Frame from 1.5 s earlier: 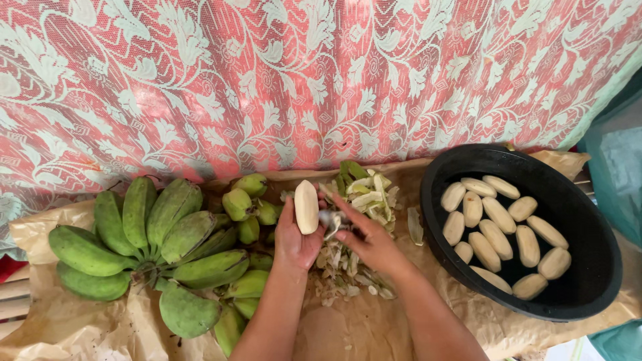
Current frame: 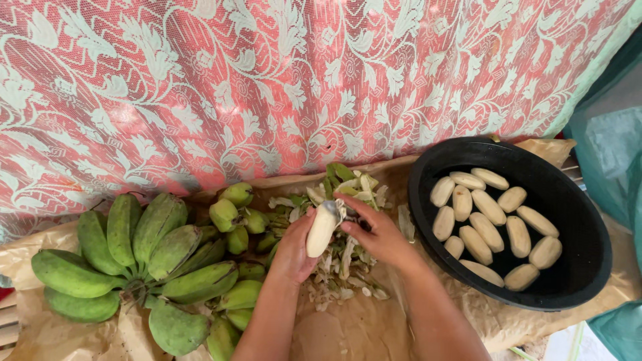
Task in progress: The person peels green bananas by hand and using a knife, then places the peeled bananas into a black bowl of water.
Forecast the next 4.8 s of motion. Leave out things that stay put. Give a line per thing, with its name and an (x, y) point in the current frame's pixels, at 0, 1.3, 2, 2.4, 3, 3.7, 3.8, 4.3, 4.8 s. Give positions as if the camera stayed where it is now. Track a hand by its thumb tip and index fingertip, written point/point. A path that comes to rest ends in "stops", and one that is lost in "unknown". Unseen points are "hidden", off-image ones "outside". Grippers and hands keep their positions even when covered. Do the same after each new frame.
peeled banana: (321, 231) (325, 229) (317, 231) (309, 212) (398, 171) (445, 183) stops
yellow-handled knife: (346, 216) (349, 220) (354, 226) (335, 240) (353, 203) (352, 212) (337, 215) (274, 185) (274, 183)
single green banana: (224, 215) (224, 215) (224, 215) (224, 215) (224, 215) (224, 202) (224, 200) (225, 188) (104, 161)
left hand: (310, 211)/(327, 211) (327, 222)/(332, 208) (308, 208)/(322, 208) (296, 201)/(319, 201) (413, 174)/(386, 154) (261, 215)/(230, 187) (245, 221)/(221, 200) (236, 198)/(219, 171) (70, 165)/(86, 154)
right hand: (341, 227)/(338, 192) (346, 232)/(342, 207) (358, 220)/(336, 208) (329, 254)/(330, 200) (348, 205)/(368, 181) (341, 226)/(360, 188) (325, 228)/(345, 187) (264, 211)/(278, 182) (257, 202)/(265, 177)

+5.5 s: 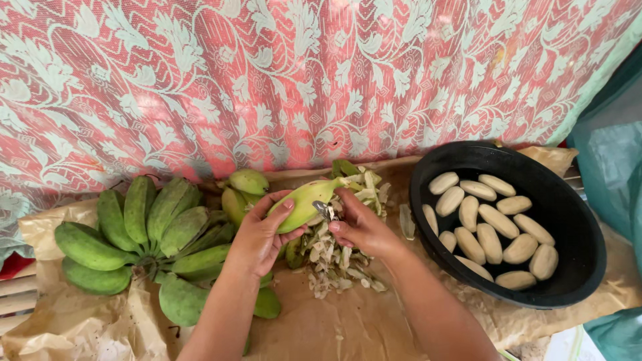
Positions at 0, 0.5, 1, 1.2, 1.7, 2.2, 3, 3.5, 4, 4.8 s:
yellow-handled knife: (332, 214) (342, 209) (354, 217) (352, 205) (373, 219) (356, 199) (343, 197) (365, 201) (337, 217) (329, 221)
single green banana: (302, 205) (309, 209) (316, 210) (322, 213) (230, 177) (301, 187) (321, 193) (322, 186) (312, 194) (306, 194)
left hand: (287, 202)/(292, 195) (308, 209)/(303, 199) (312, 229)/(313, 191) (329, 229)/(321, 196) (240, 188)/(246, 164) (298, 184)/(302, 178) (317, 193)/(327, 190) (314, 188)/(320, 178) (292, 184)/(302, 179) (290, 187)/(300, 182)
right hand: (330, 225)/(327, 190) (341, 209)/(342, 205) (349, 198)/(354, 207) (355, 191)/(356, 208) (369, 183)/(370, 189) (346, 202)/(374, 170) (340, 203)/(348, 185) (368, 191)/(352, 186) (328, 224)/(327, 189) (320, 226)/(324, 190)

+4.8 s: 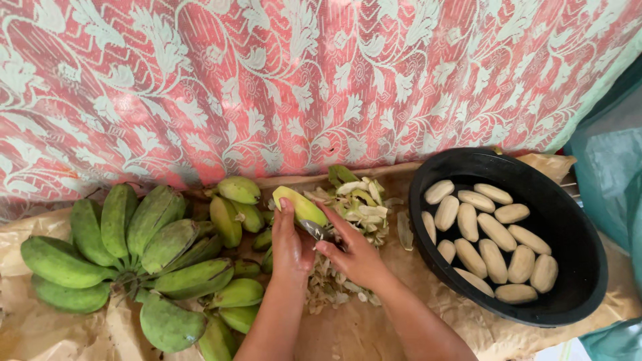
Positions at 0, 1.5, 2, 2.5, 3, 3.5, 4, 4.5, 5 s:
yellow-handled knife: (326, 238) (325, 227) (341, 222) (335, 234) (338, 227) (339, 227) (340, 225) (312, 237) (327, 220)
single green banana: (300, 208) (301, 214) (308, 214) (305, 209) (307, 215) (314, 223) (310, 223) (287, 209) (288, 212)
left hand: (282, 201)/(292, 193) (299, 207)/(298, 192) (317, 220)/(306, 196) (295, 206)/(294, 186) (304, 212)/(298, 186) (314, 216)/(312, 193) (298, 214)/(309, 192) (267, 205)/(272, 188) (268, 205)/(276, 188)
right hand: (316, 244)/(319, 203) (319, 229)/(311, 198) (339, 214)/(323, 200) (325, 228)/(317, 200) (336, 219)/(323, 209) (335, 224)/(326, 210) (344, 209)/(340, 224) (307, 246)/(308, 208) (326, 219)/(317, 201)

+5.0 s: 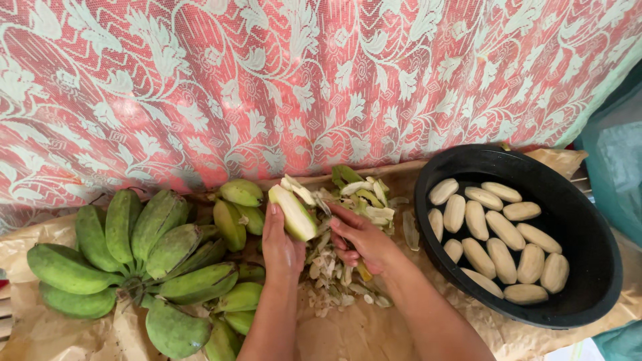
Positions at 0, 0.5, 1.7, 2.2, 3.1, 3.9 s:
yellow-handled knife: (332, 221) (324, 226) (343, 229) (312, 238) (330, 229) (314, 245)
single green banana: (293, 213) (303, 212) (314, 216) (285, 213) (299, 213) (287, 211)
left hand: (273, 206)/(280, 188) (298, 210)/(288, 188) (306, 212)/(306, 188) (264, 207)/(275, 192) (290, 210)/(292, 191) (272, 208)/(275, 192)
right hand: (330, 220)/(322, 202) (321, 227)/(314, 210) (341, 213)/(346, 225) (309, 249)/(308, 213) (323, 231)/(318, 210) (310, 256)/(320, 211)

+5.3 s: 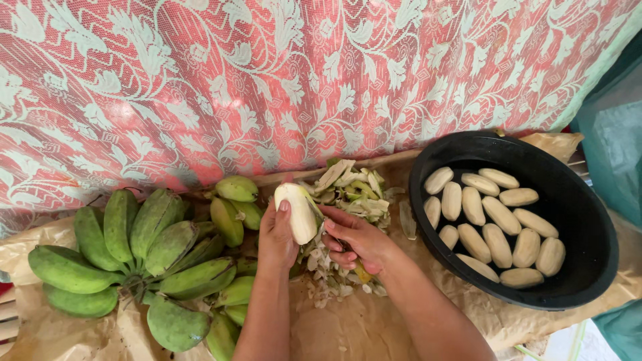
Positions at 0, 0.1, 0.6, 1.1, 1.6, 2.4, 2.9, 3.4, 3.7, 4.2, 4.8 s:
yellow-handled knife: (327, 225) (327, 223) (338, 223) (373, 200) (326, 224) (314, 227) (324, 231) (325, 227) (322, 234) (326, 228) (326, 224)
single green banana: (297, 212) (305, 213) (305, 215) (252, 201) (299, 207) (287, 203) (287, 207) (290, 209) (292, 210) (297, 210) (308, 209)
left hand: (286, 200)/(290, 179) (300, 204)/(295, 179) (296, 207)/(298, 186) (230, 208)/(235, 187) (279, 205)/(286, 185) (266, 204)/(274, 189) (262, 205)/(274, 187) (274, 204)/(280, 183) (277, 204)/(284, 189) (294, 209)/(287, 186) (299, 206)/(301, 184)
right hand: (327, 224)/(312, 210) (326, 225)/(320, 204) (344, 210)/(333, 213) (378, 186)/(366, 171) (315, 233)/(316, 200) (312, 237)/(316, 204) (324, 228)/(312, 208) (324, 229)/(314, 214) (316, 239)/(306, 218) (326, 225)/(314, 212) (320, 233)/(318, 196)

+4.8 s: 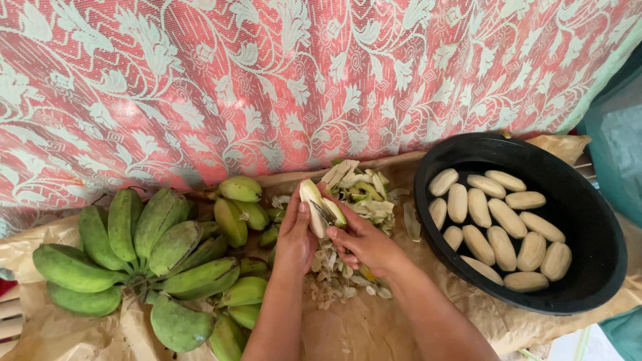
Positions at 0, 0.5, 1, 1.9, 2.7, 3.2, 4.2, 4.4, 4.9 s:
yellow-handled knife: (332, 223) (344, 222) (342, 221) (334, 224) (337, 217) (348, 219) (329, 187) (311, 221) (319, 211)
single green banana: (313, 208) (315, 211) (303, 202) (296, 203) (306, 206) (323, 209) (284, 199) stops
left hand: (305, 204)/(307, 183) (310, 209)/(306, 184) (288, 198)/(291, 184) (279, 197)/(287, 183) (293, 201)/(299, 181) (322, 209)/(318, 185) (268, 199)/(273, 182) (268, 197)/(280, 184) (276, 197)/(277, 181)
right hand: (326, 232)/(324, 195) (341, 215)/(328, 201) (340, 218)/(334, 197) (330, 229)/(320, 205) (338, 219)/(327, 203) (344, 215)/(338, 211) (324, 200)/(341, 174) (307, 236)/(303, 185) (315, 222)/(304, 192)

